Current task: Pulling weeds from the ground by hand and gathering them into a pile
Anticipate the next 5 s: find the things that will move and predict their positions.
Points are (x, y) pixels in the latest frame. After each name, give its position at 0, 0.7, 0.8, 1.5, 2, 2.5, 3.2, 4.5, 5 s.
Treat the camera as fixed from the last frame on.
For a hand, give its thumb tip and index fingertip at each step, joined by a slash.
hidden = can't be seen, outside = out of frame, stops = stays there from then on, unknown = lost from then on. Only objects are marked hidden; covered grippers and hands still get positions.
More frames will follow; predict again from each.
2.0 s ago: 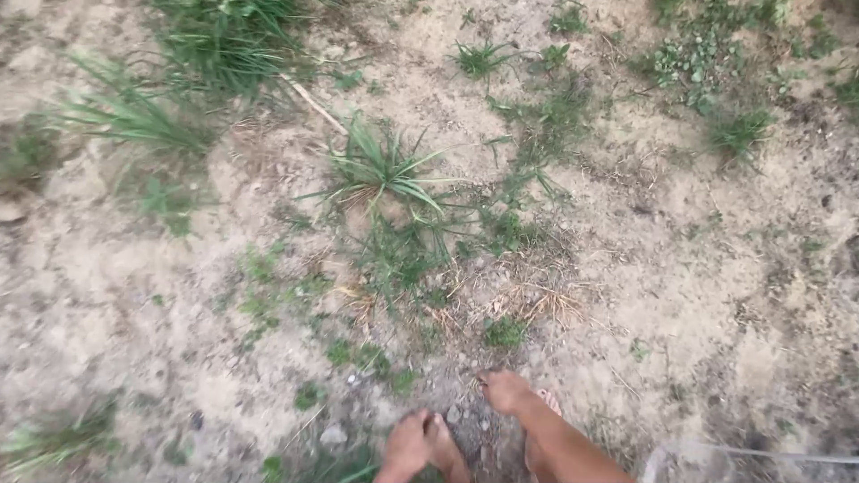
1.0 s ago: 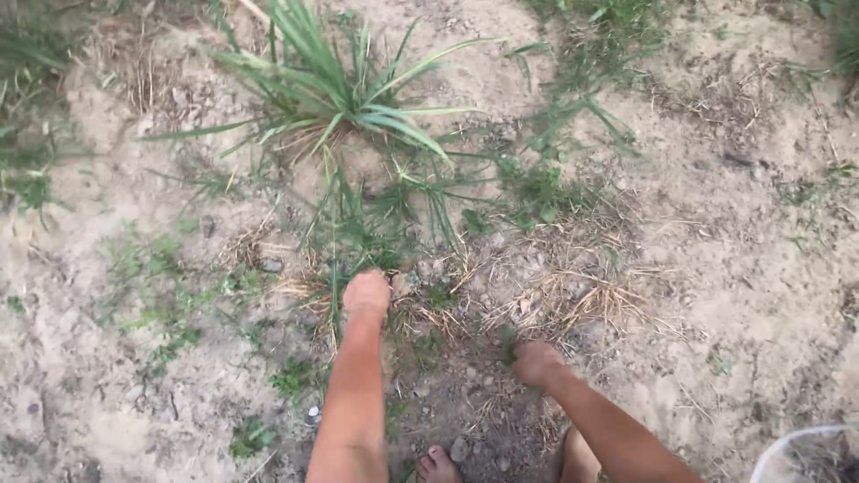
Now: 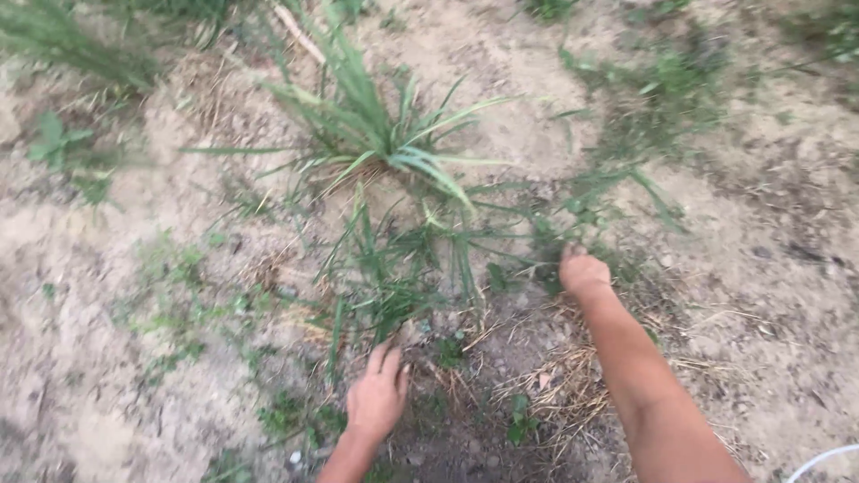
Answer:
bunch of leafy green weeds: (564, 262) (490, 339) (481, 320) (447, 256) (449, 263) (450, 232) (432, 203) (609, 301) (519, 310)
left hand: (405, 373)/(398, 350) (428, 332)/(400, 305) (423, 331)/(395, 307) (415, 328)/(394, 304) (413, 321)/(391, 301) (415, 318)/(394, 298) (410, 311)/(389, 291) (464, 297)/(460, 269) (442, 251)/(439, 249)
right hand: (567, 261)/(562, 240) (498, 344)/(491, 328) (487, 318)/(471, 307) (442, 242)/(443, 230) (447, 262)/(450, 258) (441, 218)/(428, 203) (433, 185)/(434, 185) (631, 307)/(627, 293) (519, 324)/(512, 304)

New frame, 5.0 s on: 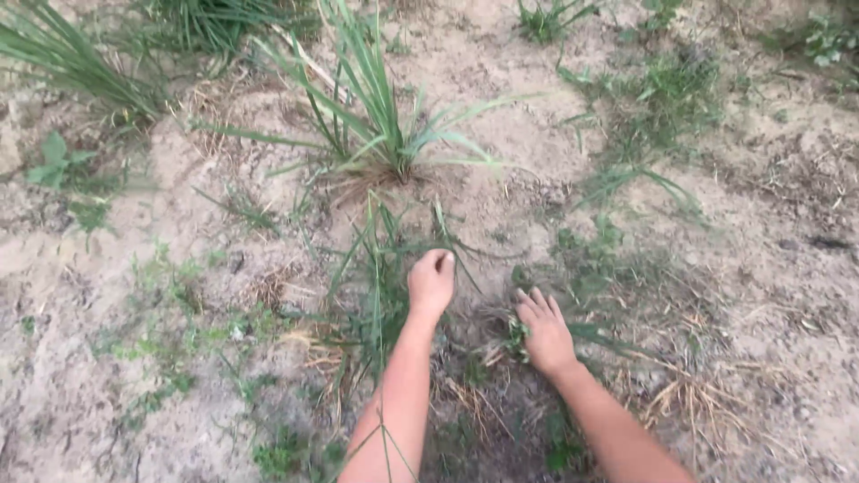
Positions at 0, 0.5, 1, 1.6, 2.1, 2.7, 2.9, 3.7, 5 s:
bunch of long grass weeds with dry stalks: (440, 241) (443, 228) (438, 225) (439, 277) (306, 354) (274, 404) (278, 404) (375, 351) (337, 396)
bunch of leafy green weeds: (518, 335) (513, 344) (510, 345) (502, 327) (495, 350) (407, 332) (419, 327) (467, 353) (401, 322)
left hand: (446, 254)/(443, 254) (456, 216)/(442, 230) (450, 210)/(449, 217) (449, 274)/(448, 281) (319, 347)/(336, 353) (297, 390)/(301, 398) (316, 396)/(302, 395) (372, 327)/(384, 339) (328, 386)/(339, 396)
right hand: (522, 329)/(514, 310) (522, 347)/(521, 316) (520, 345)/(516, 312) (514, 325)/(512, 300) (489, 331)/(488, 331) (392, 341)/(387, 336) (404, 332)/(426, 322) (464, 331)/(442, 339) (409, 320)/(401, 302)

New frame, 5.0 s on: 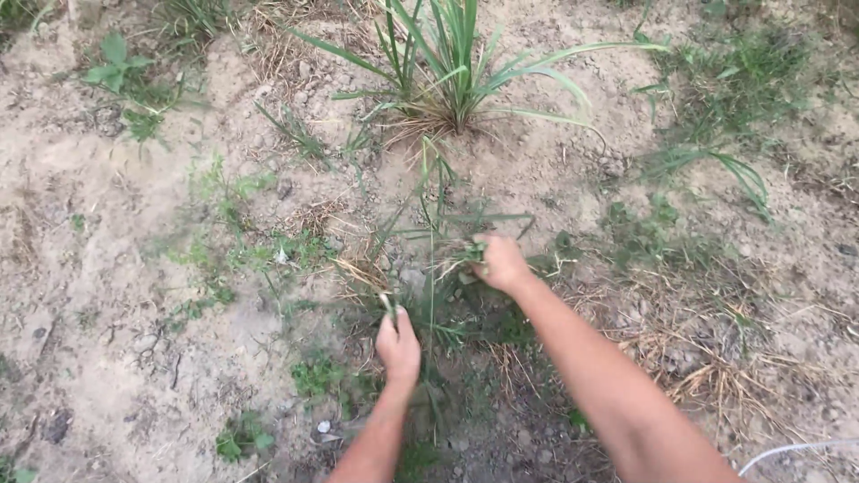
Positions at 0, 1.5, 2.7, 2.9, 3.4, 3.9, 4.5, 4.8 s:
bunch of long grass weeds with dry stalks: (400, 319) (486, 265) (263, 283) (285, 302) (429, 292) (491, 266) (337, 288) (363, 358)
bunch of leafy green weeds: (470, 262) (574, 313) (568, 308) (516, 337) (561, 343) (561, 337) (560, 322) (557, 321)
left hand: (393, 309)/(400, 321) (484, 270)/(491, 247) (221, 265)/(236, 269) (262, 271)/(271, 281) (431, 291)/(430, 275) (477, 255)/(480, 252) (343, 290)/(336, 279) (368, 363)/(339, 340)
right hand: (478, 261)/(473, 242) (576, 292)/(578, 289) (566, 288)/(569, 286) (511, 341)/(510, 326) (550, 323)/(546, 322) (560, 339)/(569, 327) (555, 326)/(566, 317) (549, 323)/(562, 315)

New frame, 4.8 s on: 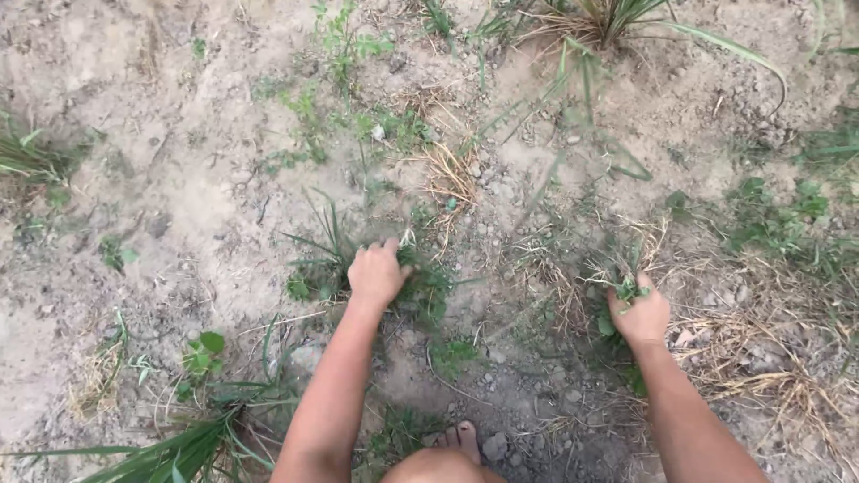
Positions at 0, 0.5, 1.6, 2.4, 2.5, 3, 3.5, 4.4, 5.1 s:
bunch of long grass weeds with dry stalks: (408, 266) (423, 291) (407, 281) (372, 275) (391, 283) (360, 255) (365, 247) (380, 231) (388, 215)
bunch of leafy green weeds: (621, 288) (628, 286) (479, 370) (525, 317) (525, 316) (506, 311) (518, 305) stops
left hand: (412, 271)/(390, 242) (417, 292)/(407, 284) (404, 274)/(384, 258) (374, 280)/(355, 261) (386, 282)/(372, 270) (359, 249)/(350, 237) (351, 234)/(349, 229) (414, 229)/(397, 202) (389, 217)/(375, 202)
right hand: (611, 288)/(629, 284) (616, 283)/(632, 281) (491, 365)/(477, 349) (514, 327)/(515, 323) (520, 305)/(520, 308) (498, 297)/(494, 288) (525, 304)/(518, 257) (519, 303)/(509, 257) (522, 301)/(512, 261)

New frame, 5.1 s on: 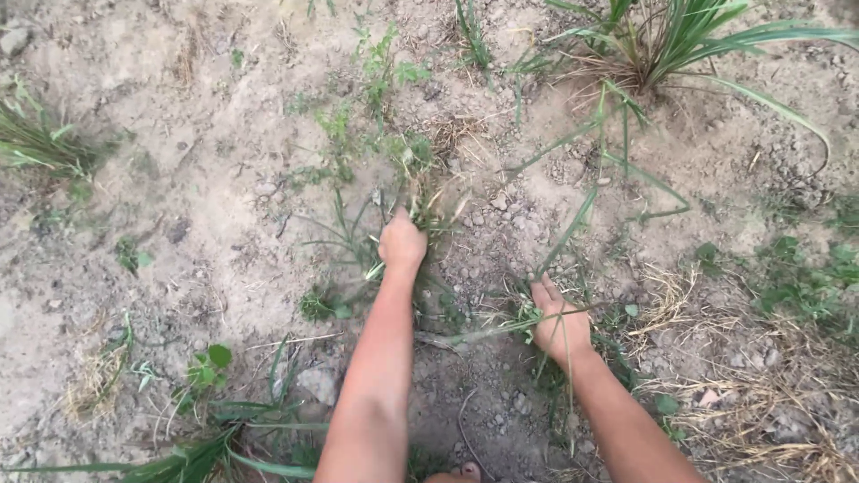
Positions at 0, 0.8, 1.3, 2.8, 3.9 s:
bunch of long grass weeds with dry stalks: (413, 225) (328, 304) (350, 306) (454, 325) (385, 268)
bunch of leafy green weeds: (537, 319) (538, 313) (548, 321) (545, 322) (437, 252)
left hand: (414, 227)/(401, 211) (311, 309)/(310, 311) (347, 323)/(332, 314) (427, 323)/(431, 314) (381, 274)/(366, 274)
right hand: (545, 319)/(536, 278) (539, 318)/(539, 277) (547, 320)/(546, 281) (545, 319)/(543, 276) (436, 232)/(422, 226)

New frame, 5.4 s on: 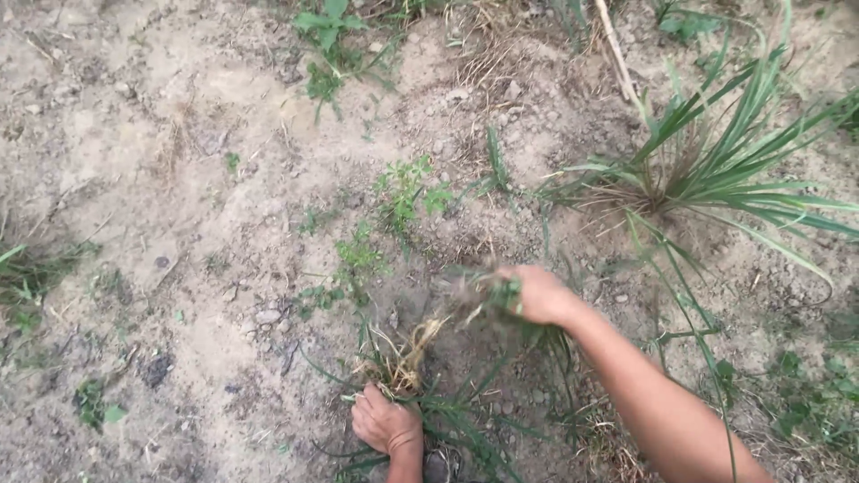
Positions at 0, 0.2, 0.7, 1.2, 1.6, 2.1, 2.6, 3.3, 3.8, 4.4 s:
bunch of long grass weeds with dry stalks: (399, 376) (402, 373) (394, 367) (392, 361) (386, 372) (383, 369) (470, 369) (442, 338) (475, 349) (445, 408)
bunch of leafy green weeds: (502, 295) (485, 236) (498, 220) (547, 334) (606, 294) (577, 277) (585, 310) (514, 321) (504, 360) (464, 408)
left hand: (398, 383)/(371, 382) (395, 385)/(373, 384) (393, 385)/(368, 383) (390, 376)/(371, 378) (385, 390)/(366, 395) (391, 395)/(368, 381) (482, 372)/(472, 374) (473, 371)/(465, 355) (509, 376)/(471, 353) (462, 408)/(433, 433)
right hand: (506, 295)/(492, 277) (502, 233)/(491, 216) (512, 218)/(515, 215) (564, 327)/(558, 320) (630, 288)/(622, 276) (590, 281)/(581, 262) (589, 312)/(593, 301) (511, 355)/(523, 293) (519, 408)/(496, 339) (458, 261)/(458, 233)

